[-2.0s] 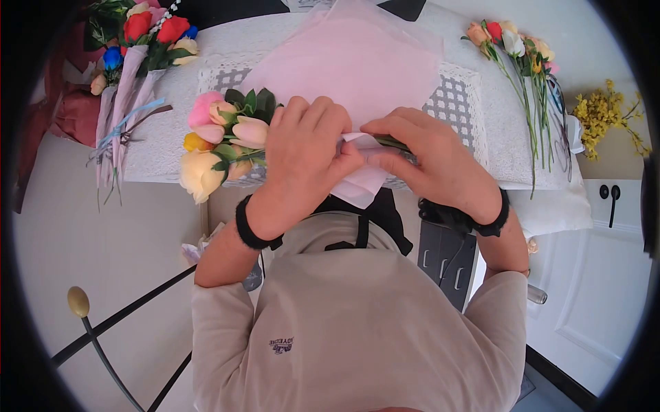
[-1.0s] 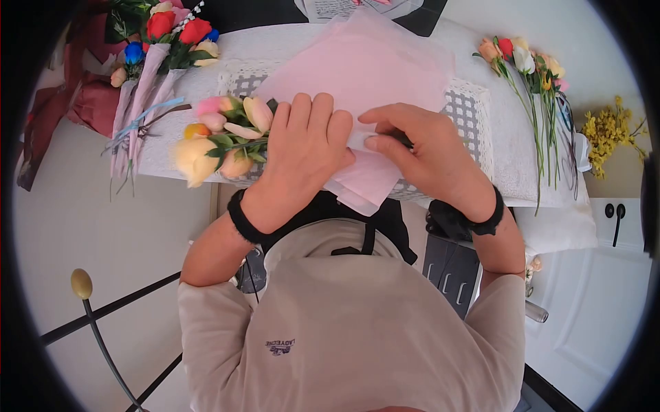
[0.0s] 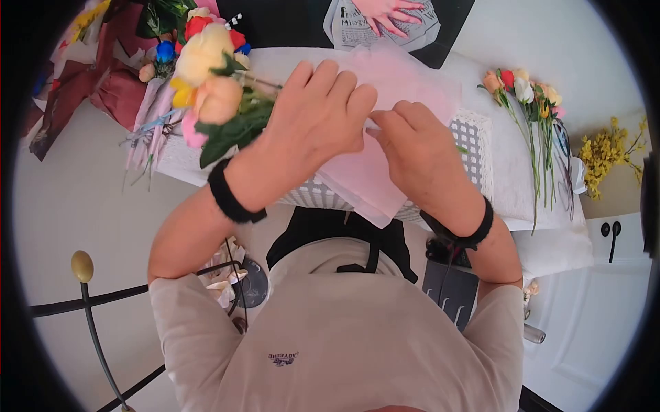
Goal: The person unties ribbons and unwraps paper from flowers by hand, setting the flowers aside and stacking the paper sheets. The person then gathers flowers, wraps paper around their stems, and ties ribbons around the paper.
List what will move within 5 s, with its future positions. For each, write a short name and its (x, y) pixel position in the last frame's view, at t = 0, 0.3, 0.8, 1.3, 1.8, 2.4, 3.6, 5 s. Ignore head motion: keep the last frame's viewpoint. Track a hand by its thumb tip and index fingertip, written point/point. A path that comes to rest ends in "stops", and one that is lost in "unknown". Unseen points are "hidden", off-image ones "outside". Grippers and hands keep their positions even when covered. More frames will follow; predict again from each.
bunch of mixed artificial flowers: (235, 98) (258, 39) (279, 43) (270, 56) (279, 30) (281, 25) (264, 60) (285, 45)
pink wrapping paper sheet: (384, 88) (396, 35) (392, 49) (378, 48) (389, 51) (385, 46) (381, 43) (388, 56)
left hand: (345, 127)/(353, 101) (371, 69)/(367, 40) (373, 73)/(376, 47) (360, 89)/(361, 72) (371, 76)/(374, 57) (368, 73)/(370, 48) (360, 80)/(358, 56) (372, 75)/(373, 56)
right hand: (387, 138)/(377, 121) (397, 72)/(398, 59) (390, 76)/(392, 71) (387, 92)/(384, 72) (392, 77)/(391, 75) (386, 79)/(389, 82) (382, 80)/(388, 67) (388, 92)/(394, 90)

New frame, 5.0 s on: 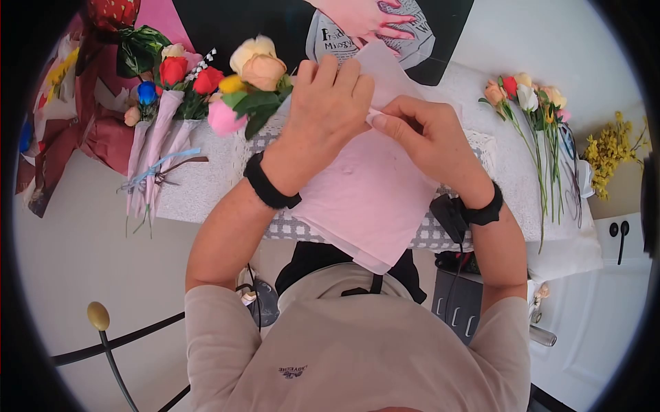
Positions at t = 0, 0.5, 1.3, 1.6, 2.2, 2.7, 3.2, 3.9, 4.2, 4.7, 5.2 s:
bunch of mixed artificial flowers: (260, 91) (251, 92) (246, 96) (246, 98) (249, 103) (245, 114) (245, 106) (246, 113) (236, 94) (239, 108) (237, 91)
pink wrapping paper sheet: (377, 91) (377, 97) (366, 109) (362, 112) (361, 113) (355, 115) (358, 116) (362, 114) (360, 117) (355, 122) (368, 117)
left hand: (362, 112)/(360, 94) (363, 117)/(361, 92) (350, 108)/(347, 97) (341, 121)/(345, 99) (340, 101)/(340, 102) (345, 126)/(338, 100) (341, 124)/(340, 97) (349, 121)/(347, 93) (344, 100)/(340, 91) (343, 135)/(338, 108) (367, 116)/(342, 109)
right hand: (380, 135)/(387, 130) (380, 132)/(383, 120) (372, 126)/(383, 108) (374, 135)/(383, 117) (369, 130)/(378, 112) (371, 127)/(383, 119) (368, 131)/(390, 129) (374, 128)/(385, 111) (373, 134)/(382, 130) (370, 134)/(385, 126) (379, 127)/(379, 117)

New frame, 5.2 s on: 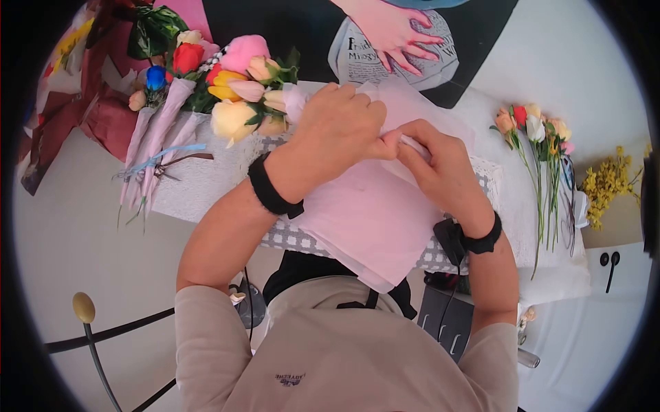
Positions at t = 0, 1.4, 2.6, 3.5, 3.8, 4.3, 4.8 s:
bunch of mixed artificial flowers: (258, 91) (269, 109) (259, 129) (265, 113) (260, 124) (269, 106) (285, 91)
pink wrapping paper sheet: (390, 136) (396, 143) (388, 143) (390, 142) (382, 144) (404, 145) (404, 150)
left hand: (388, 135)/(365, 125) (376, 151)/(371, 139) (375, 157)/(368, 145) (384, 153)/(367, 147) (380, 151)/(361, 159) (381, 151)/(388, 138) (381, 149)/(390, 135)
right hand: (400, 148)/(401, 137) (401, 161)/(400, 135) (396, 161)/(397, 137) (403, 163)/(397, 138) (401, 171)/(394, 138) (404, 155)/(406, 144) (412, 153)/(416, 174)

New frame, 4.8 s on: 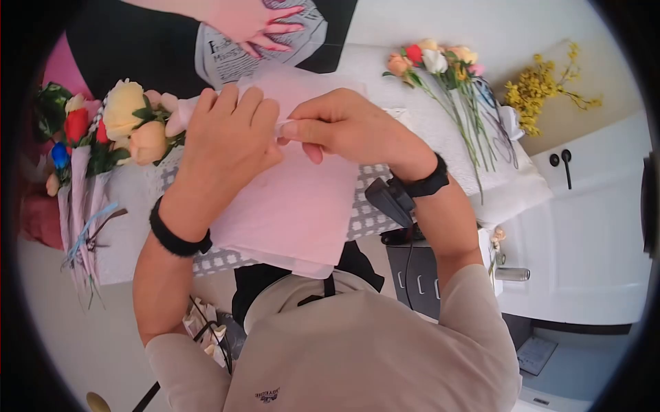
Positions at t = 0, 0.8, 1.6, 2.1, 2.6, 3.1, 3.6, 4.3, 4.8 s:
bunch of mixed artificial flowers: (150, 124) (181, 150) (178, 147) (181, 144) (170, 153) (156, 174) (140, 170) (145, 168) (129, 165)
pink wrapping paper sheet: (280, 130) (311, 153) (282, 128) (286, 128) (288, 132) (275, 107) (248, 88) (263, 94) (244, 91)
dark brown ribbon: (505, 139) (505, 139) (506, 146) (505, 143) (523, 117) (321, 145) (279, 133) (270, 124) (251, 128)
left hand: (261, 138)/(260, 121) (280, 155)/(283, 146) (259, 141)/(259, 130) (262, 143)/(260, 131) (268, 146)/(266, 136) (255, 129)/(247, 114) (238, 110)/(221, 106) (263, 104)/(229, 114) (210, 96)/(203, 118)
right hand: (288, 130)/(303, 148) (334, 142)/(337, 162) (511, 136)/(511, 134) (507, 135)/(508, 134) (531, 100)/(528, 102) (294, 111)/(297, 112) (258, 113)/(262, 116) (264, 126)/(266, 126) (277, 137)/(274, 142)

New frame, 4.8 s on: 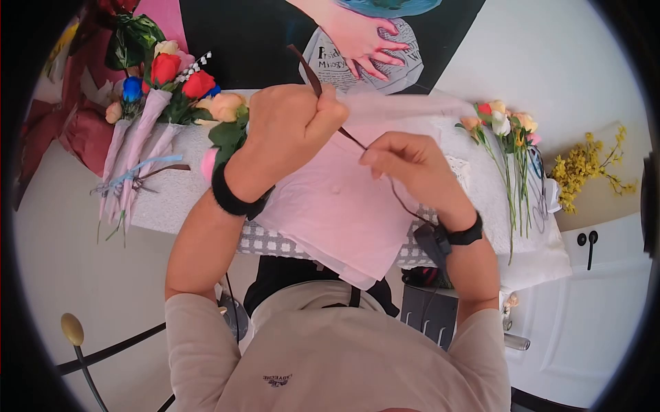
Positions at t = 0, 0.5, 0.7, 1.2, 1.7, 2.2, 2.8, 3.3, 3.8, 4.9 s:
bunch of mixed artificial flowers: (229, 128) (216, 134) (258, 134) (250, 133) (237, 131) (243, 133) (259, 131) (267, 113) (279, 123) (248, 136)
pink wrapping paper sheet: (359, 107) (358, 122) (383, 159) (385, 154) (384, 142) (376, 167) (385, 165) (367, 173) (365, 195) (354, 198)
dark brown ribbon: (355, 140) (365, 138) (375, 158) (376, 154) (375, 144) (372, 180) (378, 163) (368, 164) (395, 203) (381, 207)
left hand: (330, 100)/(313, 116) (342, 110)/(315, 123) (362, 142)/(326, 152) (359, 141)/(338, 150) (357, 137)/(329, 142) (351, 175)/(336, 170) (357, 140)/(339, 144) (345, 151)/(340, 142) (333, 175)/(340, 166) (347, 175)/(337, 168)
right hand: (370, 155)/(364, 159) (400, 194)/(392, 200) (395, 172)/(391, 174) (374, 199)/(367, 205) (368, 210)/(363, 211) (386, 186)/(393, 193) (389, 164)/(381, 163) (369, 156)/(366, 161) (383, 158)/(386, 170) (402, 168)/(399, 179)

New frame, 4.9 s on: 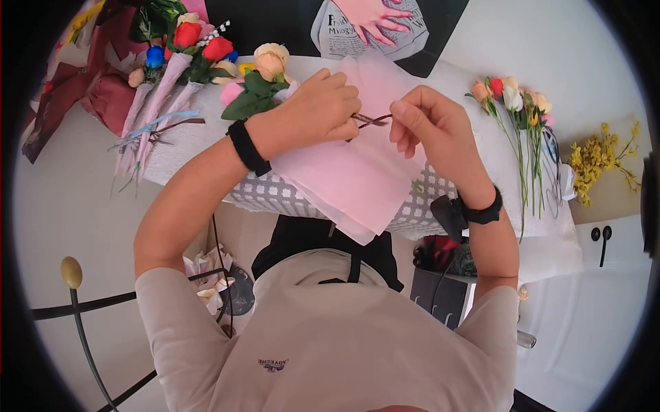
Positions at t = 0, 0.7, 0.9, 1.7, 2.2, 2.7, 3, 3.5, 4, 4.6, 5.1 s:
bunch of mixed artificial flowers: (258, 84) (266, 80) stops
pink wrapping paper sheet: (357, 146) (343, 159) (342, 168) (337, 170) (337, 169) (331, 165) (327, 162) (332, 165) (332, 165) (332, 166) (334, 170)
dark brown ribbon: (367, 122) (357, 135) (345, 133) (340, 128) (335, 129) (330, 145) (327, 140) (323, 150) (324, 147) (326, 148) (330, 138)
left hand: (350, 123)/(341, 117) (339, 130)/(327, 129) (343, 150)/(324, 140) (341, 146)/(322, 140) (338, 147)/(319, 140) (334, 134)/(322, 138) (336, 132)/(325, 140) (329, 127)/(325, 142) (327, 128)/(321, 141) (326, 133)/(321, 138) (330, 152)/(323, 144)
right hand: (397, 106)/(396, 119) (380, 119)/(376, 133) (358, 135)/(363, 142) (349, 144)/(347, 127) (349, 134)/(350, 130) (361, 142)/(358, 117) (335, 158)/(329, 131) (332, 145)/(333, 118) (336, 148)/(336, 141) (338, 148)/(344, 145) (333, 150)/(340, 142)

